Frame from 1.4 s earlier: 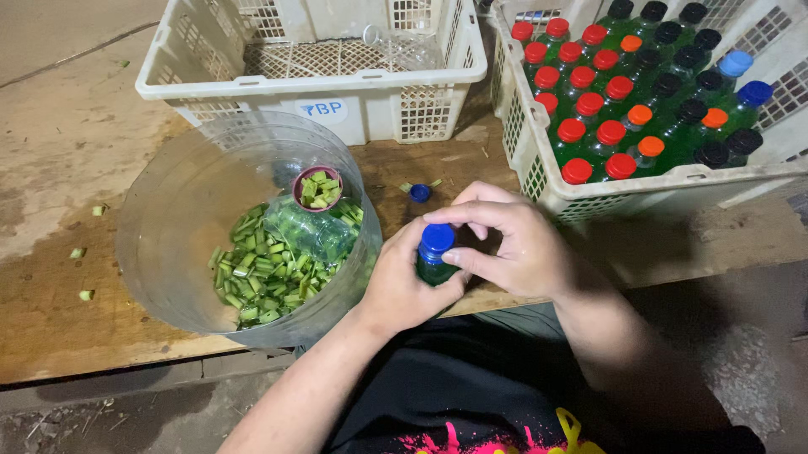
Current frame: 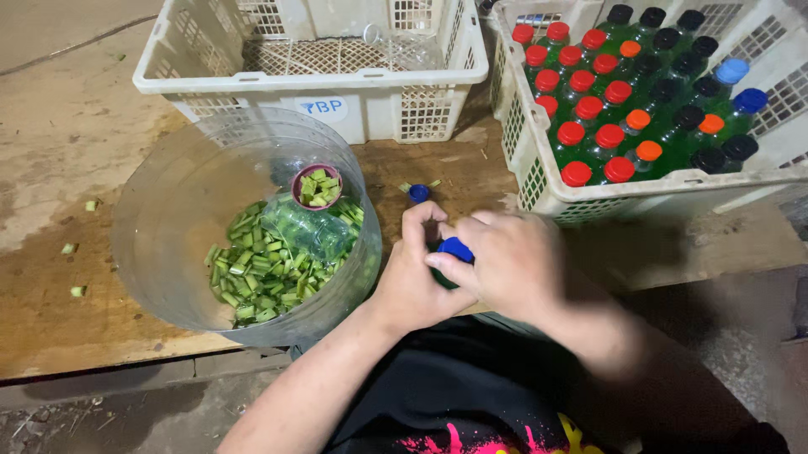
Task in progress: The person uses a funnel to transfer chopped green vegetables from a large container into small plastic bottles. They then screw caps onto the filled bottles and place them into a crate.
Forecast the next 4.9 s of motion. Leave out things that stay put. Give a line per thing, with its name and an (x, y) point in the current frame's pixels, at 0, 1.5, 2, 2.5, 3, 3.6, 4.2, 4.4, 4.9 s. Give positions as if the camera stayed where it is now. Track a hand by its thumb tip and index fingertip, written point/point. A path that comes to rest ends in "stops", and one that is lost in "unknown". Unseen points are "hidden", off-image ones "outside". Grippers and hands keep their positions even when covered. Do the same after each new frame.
green-filled bottle with blue cap: (449, 265) (485, 261) (579, 241) outside outside outside (773, 121) (789, 112) (766, 130)
left hand: (481, 280)/(441, 215) (511, 283)/(499, 237) (598, 273)/(568, 219) (780, 230)/(730, 161) outside (735, 50)/(776, 9) (701, 73)/(739, 42) (698, 65)/(730, 34) outside
right hand: (435, 267)/(465, 244) (460, 250)/(494, 235) (544, 220)/(580, 214) (710, 204)/(749, 165) outside outside (742, 141)/(768, 124) (748, 126)/(781, 114) (772, 96)/(794, 89)

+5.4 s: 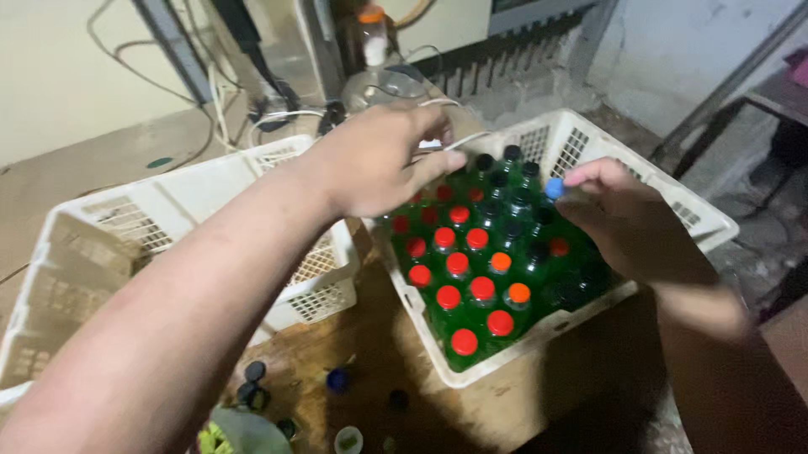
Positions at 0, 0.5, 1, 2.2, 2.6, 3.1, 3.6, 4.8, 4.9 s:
empty clear plastic bottle: (300, 205) (300, 205) (300, 205) (295, 220) (220, 198) outside outside outside outside
purple plastic funnel: (224, 411) (224, 411) (224, 411) (224, 411) (224, 411) (224, 411) hidden outside (161, 451)
left hand: (462, 159)/(444, 134) (200, 256)/(198, 226) (121, 290)/(141, 276) (140, 288)/(145, 276) (162, 292)/(150, 276) outside outside outside outside
right hand: (562, 207)/(567, 188) (438, 209)/(467, 195) (322, 238)/(354, 221) (300, 236)/(285, 189) (248, 232)/(215, 169) (35, 353)/(8, 298) outside/(210, 425) outside outside

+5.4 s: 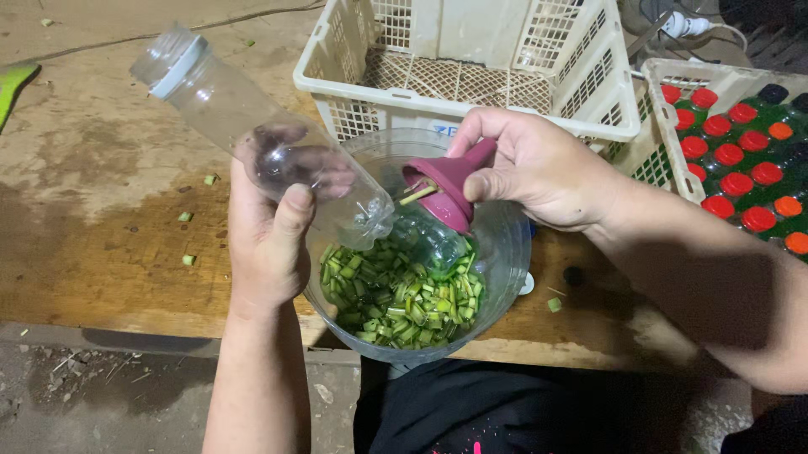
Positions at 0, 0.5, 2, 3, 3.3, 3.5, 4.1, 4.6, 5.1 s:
empty clear plastic bottle: (271, 145) (377, 256) (379, 190) (352, 168) (335, 183) (318, 215) (326, 233) (299, 222) (369, 194)
purple plastic funnel: (448, 183) (456, 178) (529, 89) (358, 40) (353, 48) (338, 107) (316, 147) (269, 129) (367, 82)
clear plastic scoop cup: (427, 240) (427, 240) (427, 240) (427, 240) (441, 243) (444, 241) (437, 246) (426, 234) (484, 234)
large clear tub of chopped vegetables: (412, 248) (412, 248) (412, 248) (412, 248) (433, 244) (440, 246) (440, 236) (435, 233) (462, 232)
left hand: (304, 192)/(291, 132) (374, 328)/(401, 228) (392, 249)/(374, 151) (379, 223)/(330, 138) (362, 231)/(306, 150) (353, 249)/(294, 171) (350, 261)/(299, 183) (328, 258)/(278, 181) (393, 233)/(340, 150)
right hand: (459, 193)/(445, 160) (490, 149)/(455, 148) (506, 145)/(551, 87) (431, 102)/(424, 66) (395, 241)/(386, 212) (397, 241)/(387, 214) (402, 247)/(388, 217) (414, 249)/(396, 215) (418, 256)/(398, 215)

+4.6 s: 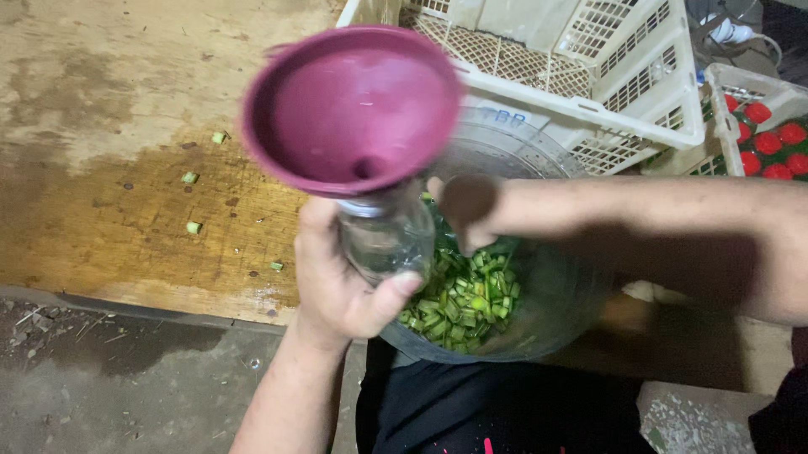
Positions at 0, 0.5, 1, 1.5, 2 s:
empty clear plastic bottle: (385, 233) (476, 211) (519, 200) (432, 216) (408, 225)
purple plastic funnel: (352, 113) (485, 71) (546, 54) (367, 48) (375, 76)
clear plastic scoop cup: (461, 233) (526, 240) (512, 227) (494, 210) (563, 132)
large clear tub of chopped vegetables: (486, 240) (524, 244) (534, 250) (539, 259) (539, 259)
left hand: (418, 280)/(361, 180) (500, 259)/(447, 154) (553, 252)/(494, 138) (469, 264)/(406, 175) (433, 260)/(389, 171)
right hand: (451, 250)/(432, 210) (457, 259)/(437, 212) (458, 261)/(439, 207) (478, 237)/(473, 166) (532, 201)/(543, 72)

